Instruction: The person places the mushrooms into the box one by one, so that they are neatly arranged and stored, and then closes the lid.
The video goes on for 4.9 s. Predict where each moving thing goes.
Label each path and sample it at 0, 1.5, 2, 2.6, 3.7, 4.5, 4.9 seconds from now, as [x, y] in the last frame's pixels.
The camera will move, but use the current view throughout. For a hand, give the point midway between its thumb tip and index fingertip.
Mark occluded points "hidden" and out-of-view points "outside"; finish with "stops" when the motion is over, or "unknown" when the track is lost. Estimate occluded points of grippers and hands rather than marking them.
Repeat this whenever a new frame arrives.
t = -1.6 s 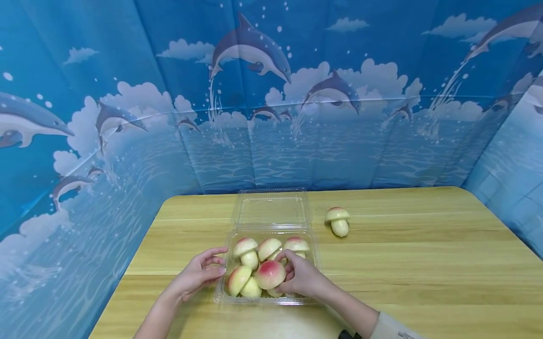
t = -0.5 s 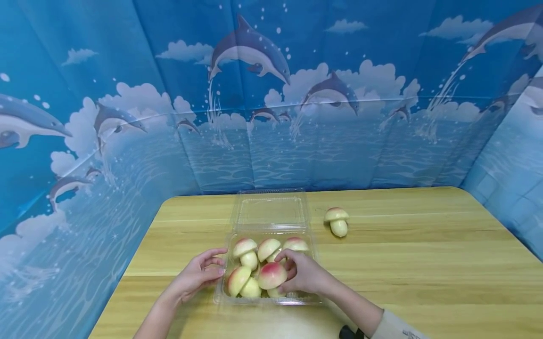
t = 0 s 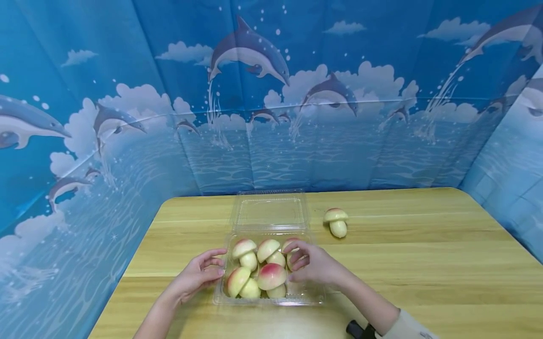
pink-capped toy mushroom: [336, 221] [336, 221] [336, 221] [335, 220] [336, 222] [341, 225] [345, 229]
right hand: [295, 265] [357, 219] [351, 218] [346, 216] [345, 219] [351, 223] [355, 225]

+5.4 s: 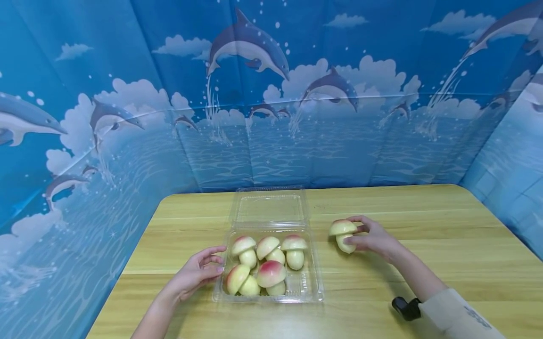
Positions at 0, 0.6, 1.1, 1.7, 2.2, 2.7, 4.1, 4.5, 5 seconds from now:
pink-capped toy mushroom: [344, 234] [339, 240] [334, 245] [324, 248] [317, 251] [305, 258] [299, 272] stops
right hand: [353, 230] [349, 235] [343, 239] [335, 244] [328, 247] [316, 254] [305, 268] stops

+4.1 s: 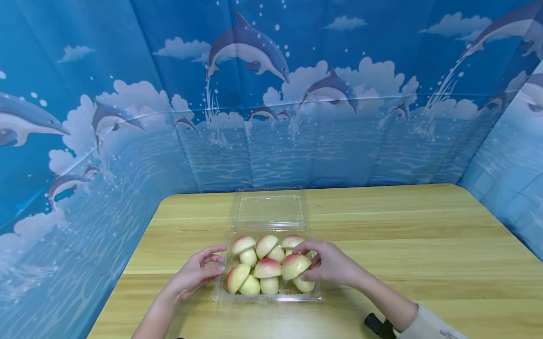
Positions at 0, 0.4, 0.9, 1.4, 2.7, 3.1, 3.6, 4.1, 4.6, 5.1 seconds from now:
left hand: [233, 258] [234, 258] [234, 258] [234, 258] [233, 258] [233, 258] [233, 257] [233, 256] [230, 245] [231, 229]
right hand: [305, 267] [304, 268] [305, 266] [307, 268] [310, 271] [314, 267] [323, 246] [328, 235] [326, 230] [321, 224]

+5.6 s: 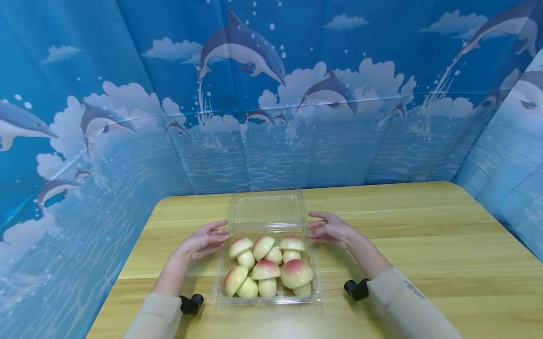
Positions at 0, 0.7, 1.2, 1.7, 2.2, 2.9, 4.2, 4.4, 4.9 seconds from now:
clear plastic box's hinged lid: [266, 208] [265, 198] [265, 192] [264, 190] [263, 195] [263, 221] [270, 259] [270, 260] [271, 264]
left hand: [235, 229] [235, 226] [233, 227] [232, 226] [232, 228] [233, 233] [230, 245] [230, 247] [230, 258]
right hand: [318, 224] [318, 220] [318, 219] [317, 219] [317, 221] [318, 227] [322, 235] [321, 236] [323, 244]

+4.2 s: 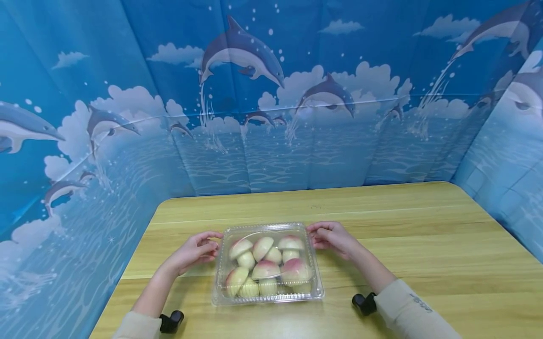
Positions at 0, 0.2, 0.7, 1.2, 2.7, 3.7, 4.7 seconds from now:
left hand: [229, 242] [229, 244] [228, 253] [226, 269] [227, 276] stops
right hand: [319, 233] [318, 234] [320, 242] [324, 256] [324, 267] stops

